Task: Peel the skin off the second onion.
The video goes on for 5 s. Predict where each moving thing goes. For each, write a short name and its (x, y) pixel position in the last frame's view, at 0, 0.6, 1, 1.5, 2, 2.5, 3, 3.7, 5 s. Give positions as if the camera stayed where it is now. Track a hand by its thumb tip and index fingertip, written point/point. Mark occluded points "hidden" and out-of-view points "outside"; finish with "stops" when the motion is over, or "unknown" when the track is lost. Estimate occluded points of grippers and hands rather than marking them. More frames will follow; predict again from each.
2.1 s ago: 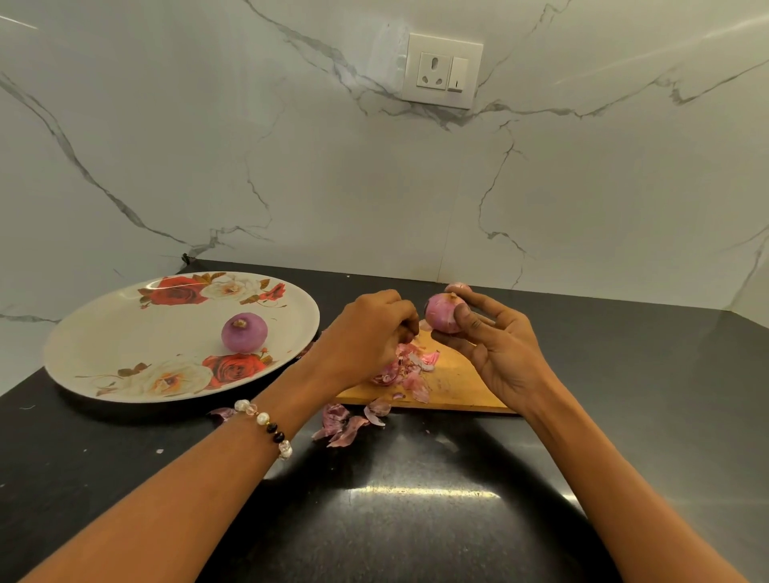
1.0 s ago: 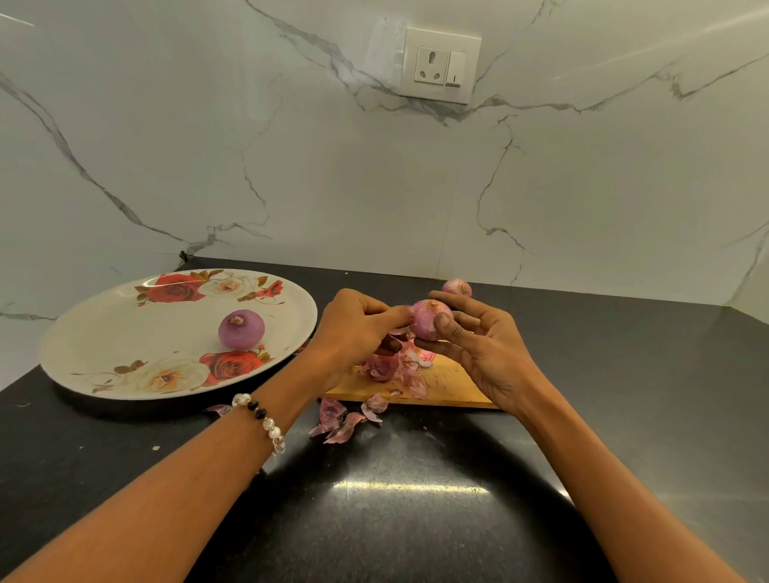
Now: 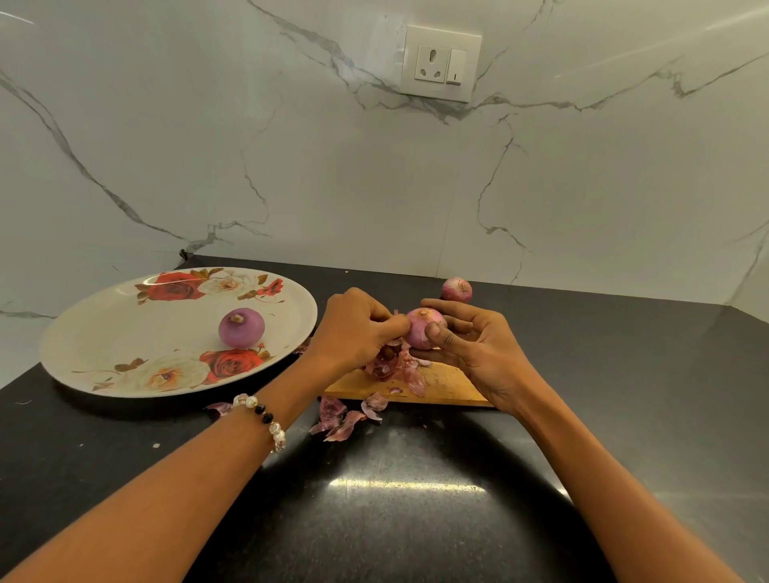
left hand: (405, 313)/(392, 343) (406, 317)/(396, 339) (402, 315)/(400, 337) (398, 321)/(400, 342) (413, 313)/(409, 327) (400, 333)/(400, 346) (414, 310)/(415, 300) (409, 312)/(400, 309) (405, 307)/(406, 304)

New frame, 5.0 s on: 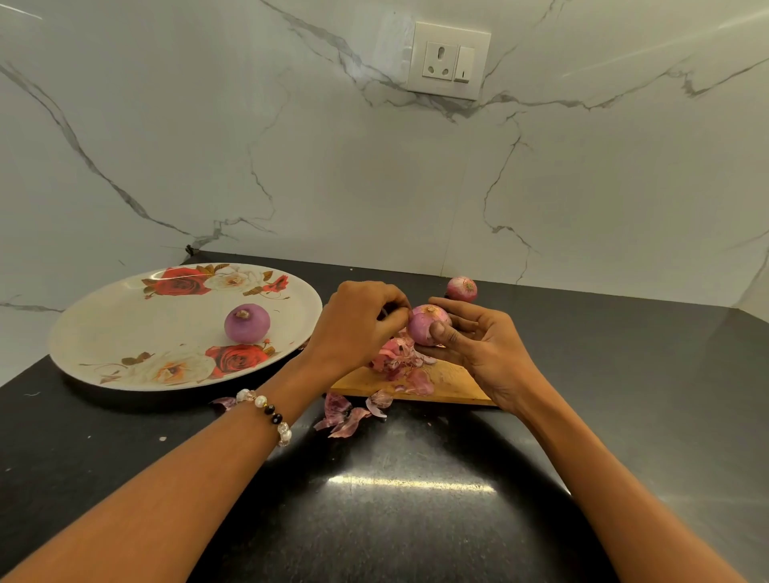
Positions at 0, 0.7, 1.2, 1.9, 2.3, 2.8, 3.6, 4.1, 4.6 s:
partly peeled red onion: (429, 325) (431, 323) (454, 303) (433, 317) (433, 316) (439, 315) (434, 322) (453, 308) (458, 309)
left hand: (411, 305)/(411, 301) (406, 310)/(407, 307) (409, 324)/(408, 319) (417, 315)/(413, 317) (405, 318)/(409, 321) (434, 316)/(437, 289) (429, 323)/(422, 321) (429, 324)/(426, 325) (425, 312)/(427, 301)
right hand: (435, 328)/(427, 304) (438, 327)/(433, 303) (469, 300)/(451, 290) (446, 316)/(432, 299) (447, 314)/(434, 297) (461, 298)/(437, 292) (449, 315)/(435, 299) (467, 301)/(453, 297) (472, 300)/(459, 298)

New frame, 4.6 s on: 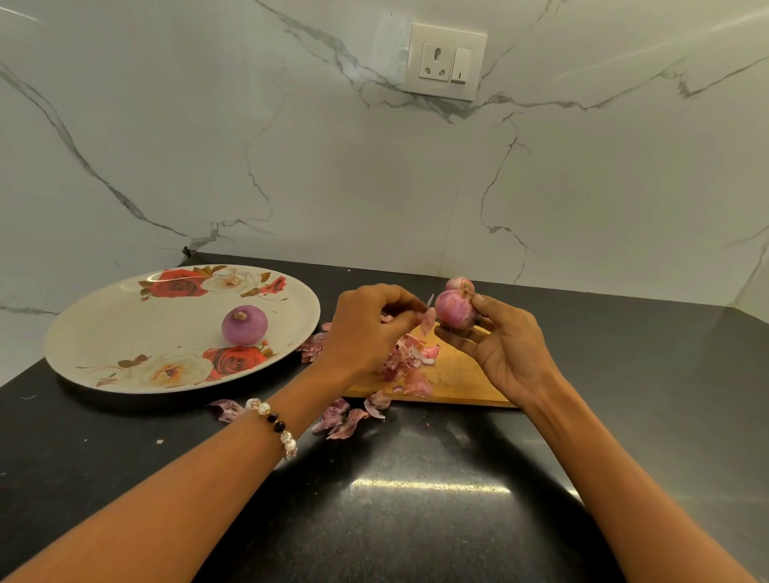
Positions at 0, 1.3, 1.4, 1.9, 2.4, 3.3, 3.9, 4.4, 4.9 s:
partly peeled red onion: (455, 309) (436, 320) (434, 321) (435, 314) (435, 320) (445, 312) (451, 313) (449, 313) (439, 323)
left hand: (423, 312)/(425, 301) (424, 327)/(411, 315) (433, 329)/(426, 295) (424, 316)/(426, 291) (420, 321)/(420, 307) (427, 330)/(422, 330) (421, 336)/(413, 341) (430, 316)/(414, 304) (414, 326)/(416, 321)
right hand: (469, 300)/(457, 298) (451, 310)/(436, 305) (448, 311)/(436, 301) (454, 308)/(442, 301) (449, 316)/(439, 304) (461, 307)/(449, 303) (463, 309)/(456, 304) (465, 310)/(451, 297) (457, 317)/(438, 306)

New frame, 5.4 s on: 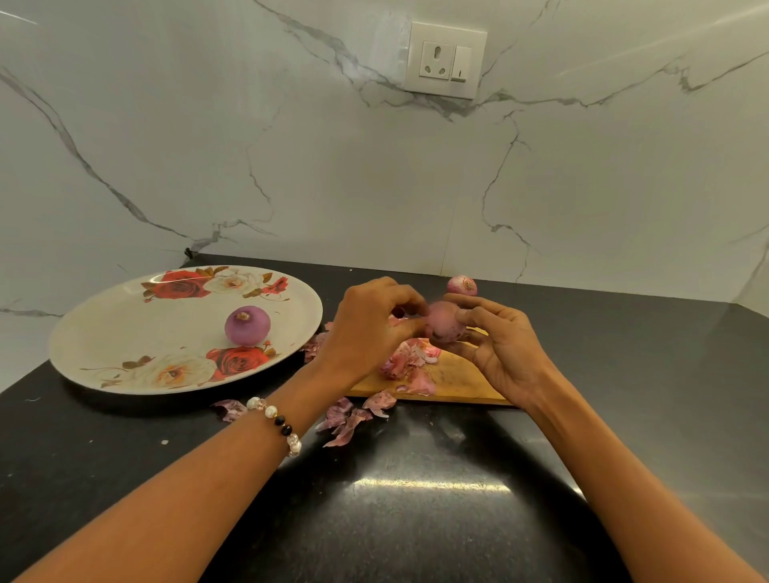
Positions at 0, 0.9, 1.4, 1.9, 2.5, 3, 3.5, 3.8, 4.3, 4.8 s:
partly peeled red onion: (445, 321) (436, 331) (458, 309) (464, 307) (446, 313) (443, 311) (443, 319) (439, 317) (436, 322) (441, 314)
left hand: (430, 323)/(427, 311) (433, 329)/(424, 327) (431, 335)/(424, 332) (423, 331)/(410, 329) (433, 326)/(422, 332) (430, 326)/(429, 326) (422, 308)/(417, 305) (432, 319)/(429, 309) (428, 320)/(424, 318) (433, 326)/(426, 323)
right hand: (455, 318)/(444, 303) (445, 325)/(435, 312) (472, 304)/(466, 299) (478, 305)/(472, 299) (462, 310)/(449, 299) (461, 308)/(448, 301) (451, 316)/(446, 301) (447, 315)/(438, 299) (445, 323)/(439, 302) (455, 311)/(444, 300)

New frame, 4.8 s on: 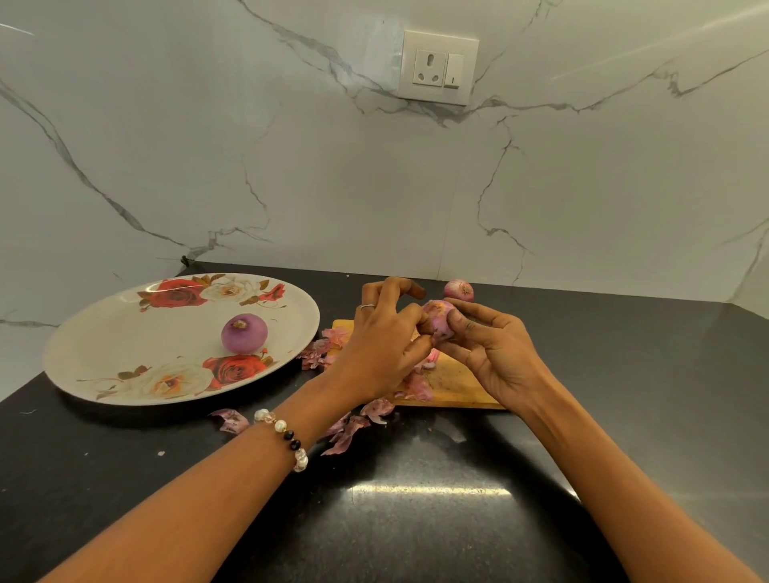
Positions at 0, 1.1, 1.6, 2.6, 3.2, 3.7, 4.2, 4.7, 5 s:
left hand: (429, 331)/(423, 329) (432, 321)/(432, 306) (431, 320)/(427, 310) (424, 320)/(420, 321) (426, 322)/(417, 297) (417, 331)/(419, 307) (398, 325)/(408, 313) (409, 310)/(410, 329) (430, 326)/(422, 314)
right hand: (451, 316)/(440, 305) (444, 319)/(435, 301) (445, 328)/(438, 300) (442, 323)/(439, 301) (446, 318)/(442, 299) (436, 333)/(434, 305) (443, 326)/(437, 305) (460, 309)/(446, 299) (444, 322)/(433, 305)

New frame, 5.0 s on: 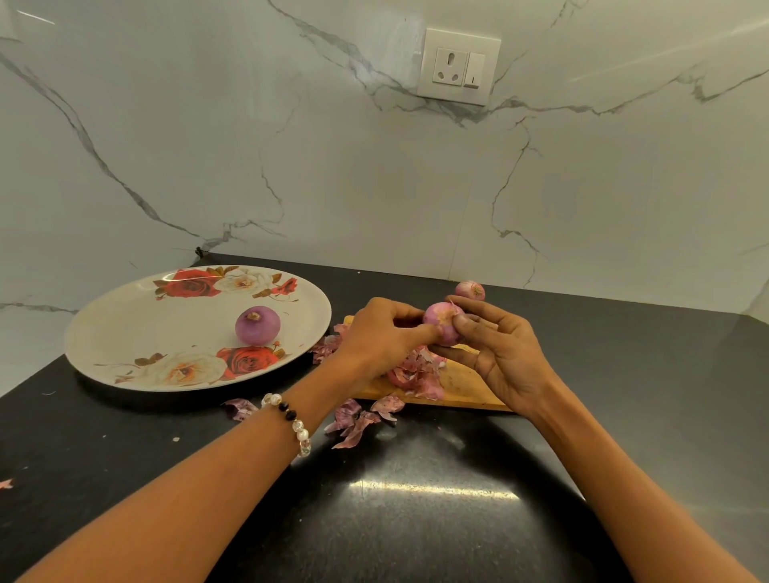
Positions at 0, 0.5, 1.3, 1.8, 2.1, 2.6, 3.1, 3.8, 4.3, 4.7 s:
left hand: (443, 325)/(435, 313) (424, 330)/(428, 314) (422, 333)/(428, 325) (426, 336)/(429, 324) (444, 326)/(442, 322) (423, 304)/(432, 301) (437, 335)/(445, 314) (432, 320)/(432, 315) stops
right hand: (457, 322)/(446, 304) (456, 320)/(446, 306) (454, 321)/(445, 305) (453, 319)/(443, 303) (458, 319)/(450, 303) (450, 322)/(433, 310) (447, 325)/(435, 318) (453, 325)/(443, 312) (450, 336)/(451, 306) (448, 344)/(448, 310)

